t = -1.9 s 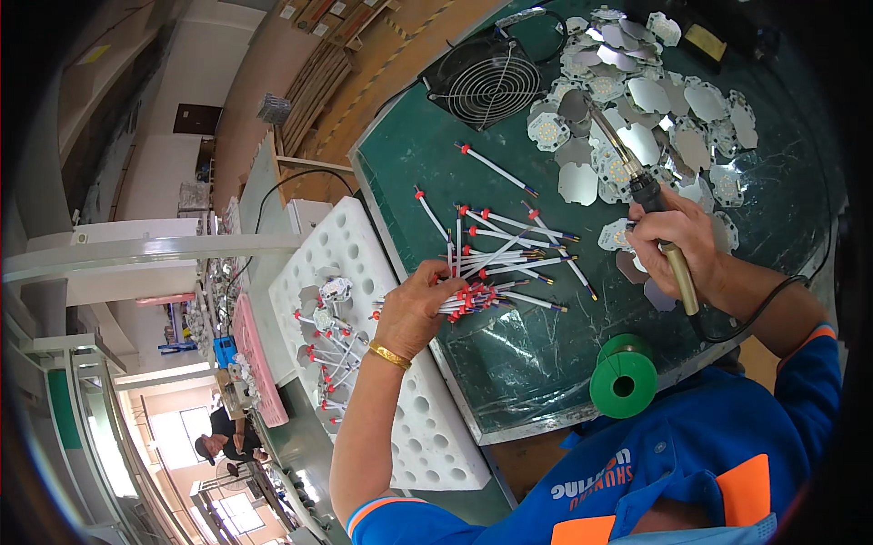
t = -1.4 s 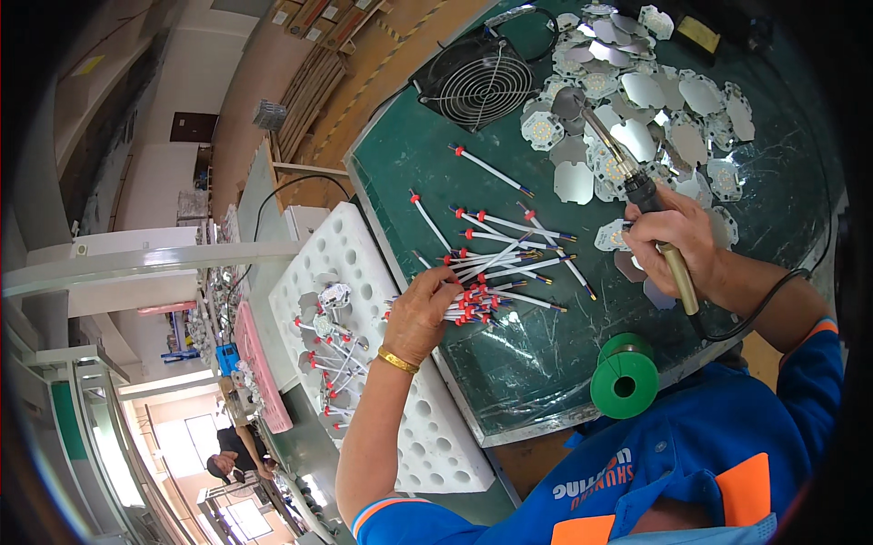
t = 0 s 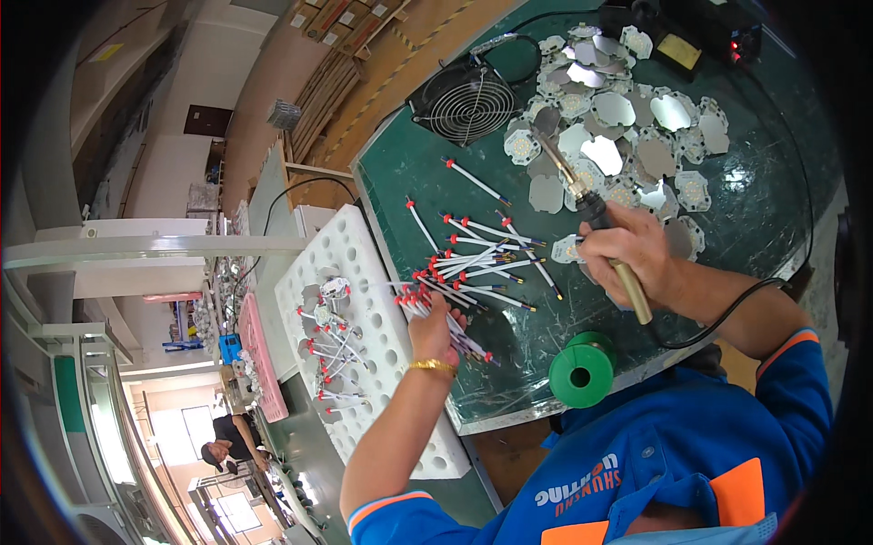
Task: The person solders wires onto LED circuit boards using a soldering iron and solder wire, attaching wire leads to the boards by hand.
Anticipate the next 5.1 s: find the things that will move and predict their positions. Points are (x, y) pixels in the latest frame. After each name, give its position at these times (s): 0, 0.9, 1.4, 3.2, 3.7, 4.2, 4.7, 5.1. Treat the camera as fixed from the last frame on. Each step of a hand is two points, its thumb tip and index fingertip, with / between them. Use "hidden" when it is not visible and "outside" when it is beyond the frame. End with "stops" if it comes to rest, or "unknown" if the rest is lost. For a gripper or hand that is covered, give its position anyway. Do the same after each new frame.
soldering iron: (593, 211) (593, 210) (598, 212) (598, 204) (605, 195) (599, 202) stops
bundle of white wires with red plugs: (443, 320) (471, 230) (496, 258) (499, 256) (506, 227) (505, 231) (503, 233) (496, 238)
left hand: (438, 289)/(442, 297) (494, 254)/(438, 226) (477, 283)/(485, 229) (499, 297)/(483, 231) (533, 268)/(485, 191) (503, 260)/(489, 224) (496, 254)/(490, 237) (518, 271)/(501, 258)
right hand: (588, 250)/(589, 247) (587, 251)/(587, 248) (594, 251)/(594, 245) (593, 243)/(590, 238) (596, 233)/(595, 228) (593, 238)/(592, 233) stops

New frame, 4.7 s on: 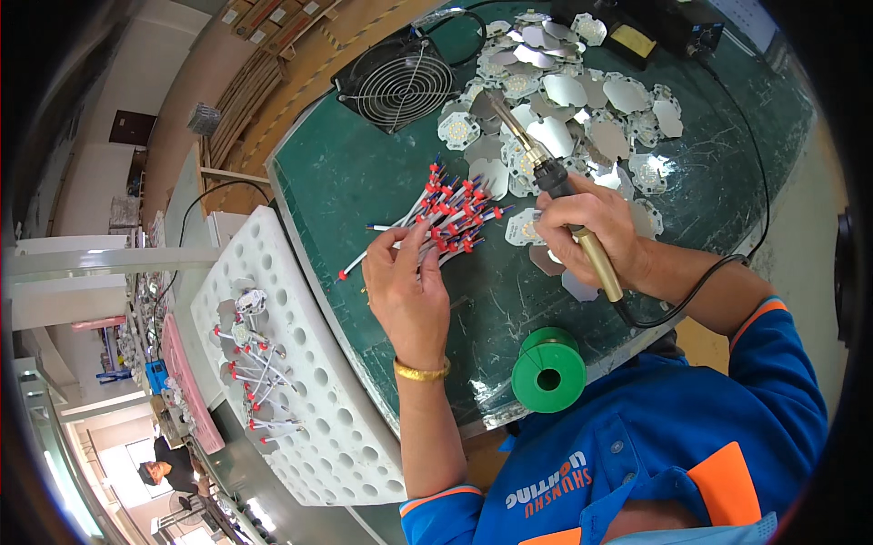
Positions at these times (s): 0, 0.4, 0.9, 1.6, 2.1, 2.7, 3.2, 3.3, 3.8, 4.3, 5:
soldering iron: (554, 181) (555, 182) (562, 165) (554, 186) (558, 176) (538, 201) (539, 200) (545, 197) (578, 283) (621, 343) (615, 343)
white wire with red plug: hidden (468, 257) (516, 265) (517, 268) (509, 262) (502, 272) (495, 276) (482, 286) (486, 328) (498, 337) (496, 337)
white LED circuit board: (524, 228) (525, 230) (533, 209) (525, 229) (530, 212) (518, 242) (511, 246) (496, 252) (495, 294) (508, 302) (506, 303)
left hand: (433, 249)/(425, 231) (465, 265)/(445, 251) (527, 272)/(521, 252) (522, 271)/(527, 258) (520, 264)/(518, 253) (520, 269)/(516, 257) (510, 275)/(510, 269) (497, 282)/(498, 284) (499, 324)/(499, 330) (511, 330)/(510, 337) (510, 331)/(509, 334)
right hand: (548, 223)/(553, 220) (543, 226)/(556, 215) (547, 220)/(561, 198) (543, 235)/(555, 219) (548, 227)/(556, 218) (536, 248)/(544, 234) (535, 258)/(542, 237) (537, 260)/(545, 239) (610, 360)/(592, 303) (642, 377)/(628, 356) (635, 372)/(620, 354)

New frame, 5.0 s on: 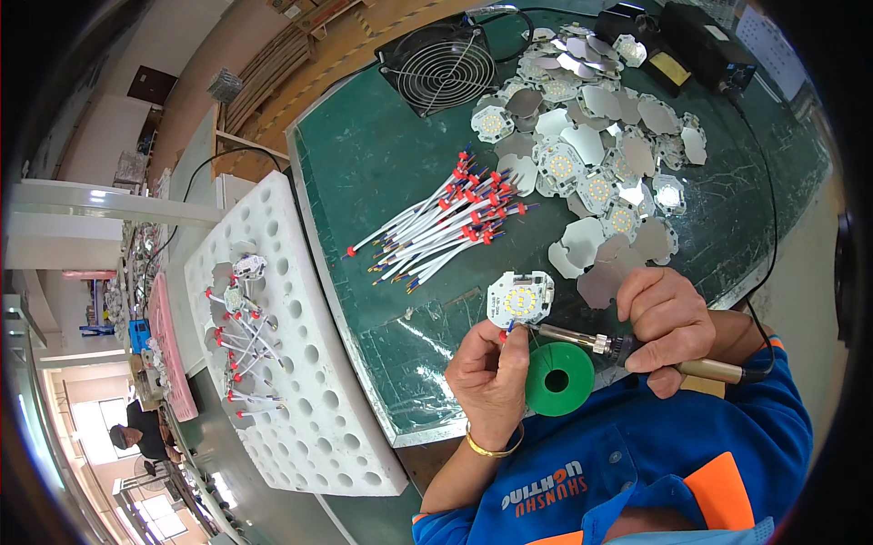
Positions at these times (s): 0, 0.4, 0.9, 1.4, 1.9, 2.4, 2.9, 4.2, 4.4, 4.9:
soldering iron: (628, 350) (624, 349) (634, 350) (622, 302) (538, 253) (551, 253) (570, 266) (621, 353) (622, 340) (558, 280)
white wire with red plug: (503, 334) (503, 333) (505, 325) (501, 321) (511, 299) (521, 298) (521, 311) (526, 325) (526, 319) (532, 312)
white LED circuit board: (520, 300) (520, 299) (520, 292) (523, 289) (531, 286) (538, 288) (540, 306) (551, 317) (548, 318) (553, 311)
left hand: (518, 330)/(518, 332) (518, 328)/(517, 328) (513, 324)/(517, 328) (516, 318)/(514, 325) (511, 300)/(503, 275) (520, 302)/(528, 278) (516, 318)/(519, 300) (521, 332)/(525, 313) (517, 326)/(522, 308) (523, 308)/(534, 293)
right hand: (644, 381)/(632, 362) (639, 362)/(632, 361) (643, 360)/(638, 361) (647, 367)/(630, 319) (549, 292)/(543, 286) (555, 290)/(556, 287) (565, 324)/(570, 297) (632, 360)/(621, 373) (632, 350)/(624, 357) (572, 318)/(566, 304)

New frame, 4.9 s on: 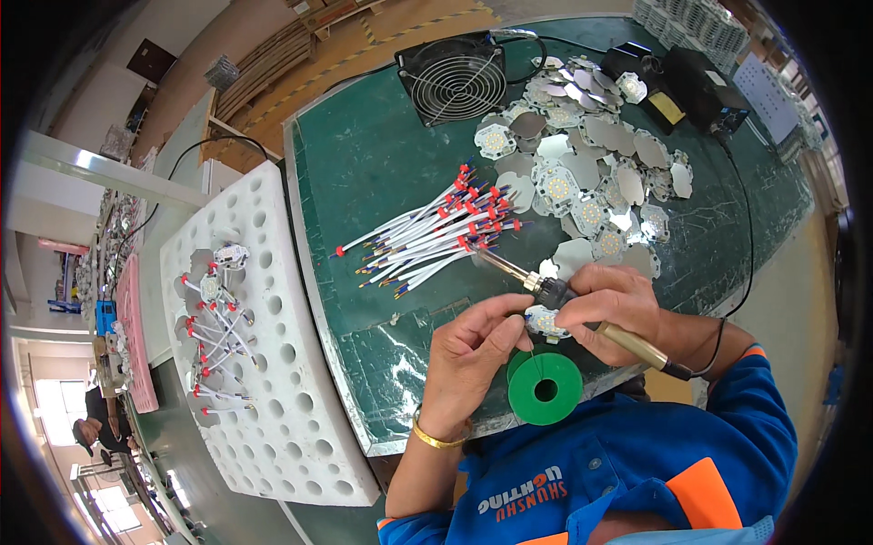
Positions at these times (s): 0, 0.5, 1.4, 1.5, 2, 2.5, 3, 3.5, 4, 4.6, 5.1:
soldering iron: (554, 293) (558, 285) (560, 240) (565, 235) (560, 240) (553, 210) (545, 227) (538, 226) (577, 211) (570, 240) (558, 218)
white wire with red plug: (524, 324) (529, 342) (435, 256) (434, 255) (460, 263) (482, 280) (424, 269) (431, 270) (476, 287) (479, 290) (480, 298)
white LED circuit board: (546, 323) (553, 333) (422, 238) (417, 237) (452, 242) (474, 248) (397, 244) (401, 239) (467, 253) (470, 257) (466, 265)
white wire with red plug: hidden hidden (458, 253) (467, 257) (479, 272) (510, 277) (455, 273) (461, 272) (508, 289) stops
white LED circuit board: hidden hidden (555, 279) (558, 277) (552, 281) (536, 283) (506, 271) (520, 269) (543, 260) (542, 280) (539, 267)
left hand: (516, 319)/(526, 306) (531, 321)/(543, 341) (458, 257)/(449, 243) (460, 255)/(451, 248) (479, 269)/(470, 253) (513, 285)/(514, 279) (450, 267)/(458, 259) (456, 268)/(467, 253) (503, 287)/(515, 278) (508, 288)/(517, 283) (511, 293)/(508, 274)
right hand: (563, 331)/(562, 316) (562, 319)/(572, 300) (569, 289)/(562, 266) (571, 289)/(563, 262) (564, 295)/(559, 268) (558, 297)/(563, 231) (535, 278)/(540, 258) (541, 276)/(539, 256) (559, 258)/(580, 244) (561, 282)/(575, 276) (554, 269)/(567, 251)

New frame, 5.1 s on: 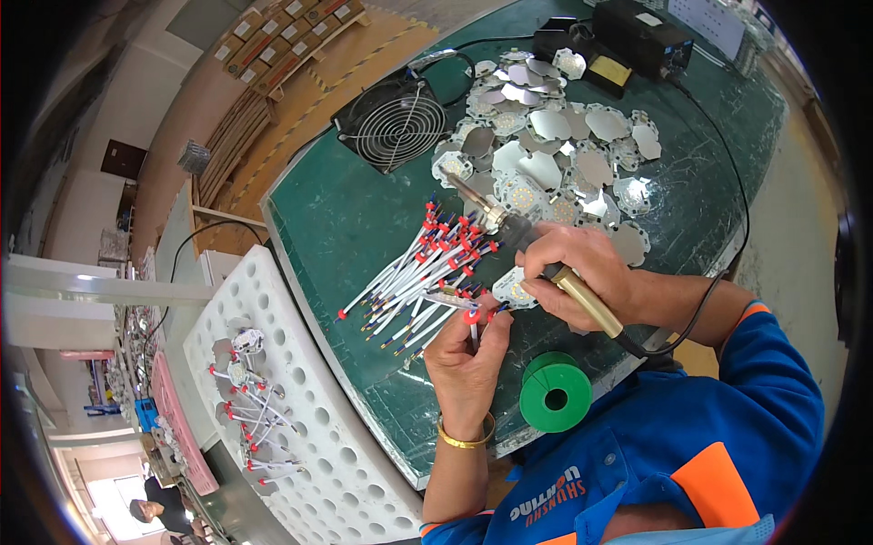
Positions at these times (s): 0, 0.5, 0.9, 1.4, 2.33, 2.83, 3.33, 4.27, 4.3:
soldering iron: (520, 234) (520, 238) (579, 255) (626, 379) (621, 374) stops
white wire with red plug: (473, 327) (475, 332) (473, 359) (481, 374) stops
white LED circuit board: (452, 301) (461, 298) (455, 326) (462, 343) stops
white wire with red plug: (492, 315) (492, 324) (495, 351) (502, 365) stops
white LED circuit board: (516, 287) (516, 296) (519, 319) (526, 332) stops
left hand: (502, 314)/(494, 297) (507, 322)/(500, 309) (507, 351)/(502, 340) (514, 366)/(507, 355) stops
right hand: (532, 283)/(535, 266) (532, 296)/(537, 274) (576, 337)/(579, 295) (644, 404)/(635, 395) (636, 383)/(627, 391) (633, 381)/(626, 390) (644, 389)/(633, 392) (634, 378)/(625, 387) (634, 379)/(625, 387)

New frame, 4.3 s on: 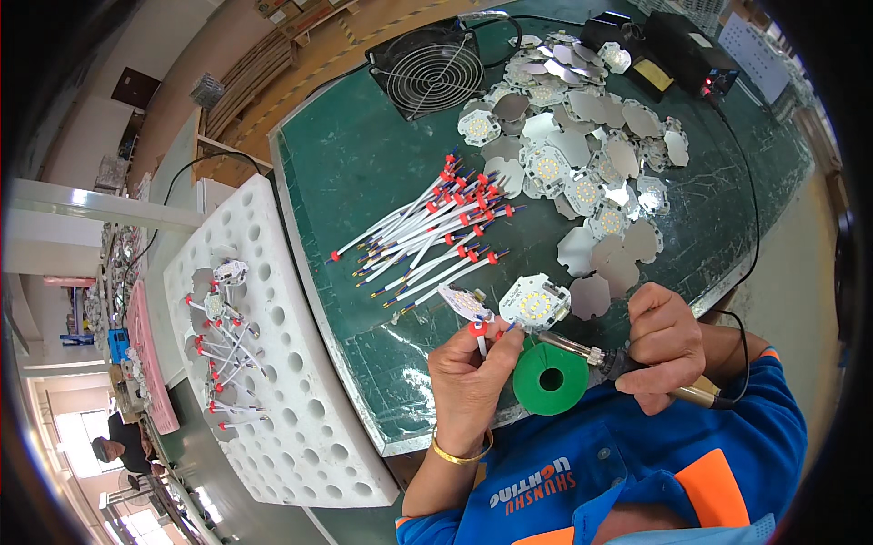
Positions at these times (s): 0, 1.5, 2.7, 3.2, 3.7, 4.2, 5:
soldering iron: (622, 364) (529, 244) (644, 343) (637, 357) (629, 359) (626, 357) (572, 276)
white wire with red plug: (482, 341) (469, 310) (496, 346) (495, 344) (499, 347) (492, 333) (484, 298)
white LED circuit board: (465, 304) (451, 277) (484, 310) (484, 307) (491, 308) (483, 293) (469, 256)
white wire with red plug: (502, 332) (499, 305) (520, 333) (520, 334) (523, 337) (524, 328) (523, 313)
white LED circuit board: (535, 304) (530, 295) (547, 327) (548, 329) (550, 334) (549, 328) (553, 315)
left hand: (515, 331)/(513, 324) (496, 306)/(504, 285) (519, 340)/(524, 328) (521, 340)/(527, 323) (522, 343)/(529, 326) (519, 335)/(527, 320) (518, 303)/(527, 288)
right hand: (633, 373)/(625, 379) (546, 290)/(536, 274) (650, 371)/(645, 368) (648, 373)/(640, 381) (643, 370)/(630, 384) (632, 371)/(623, 380) (570, 314)/(580, 297)

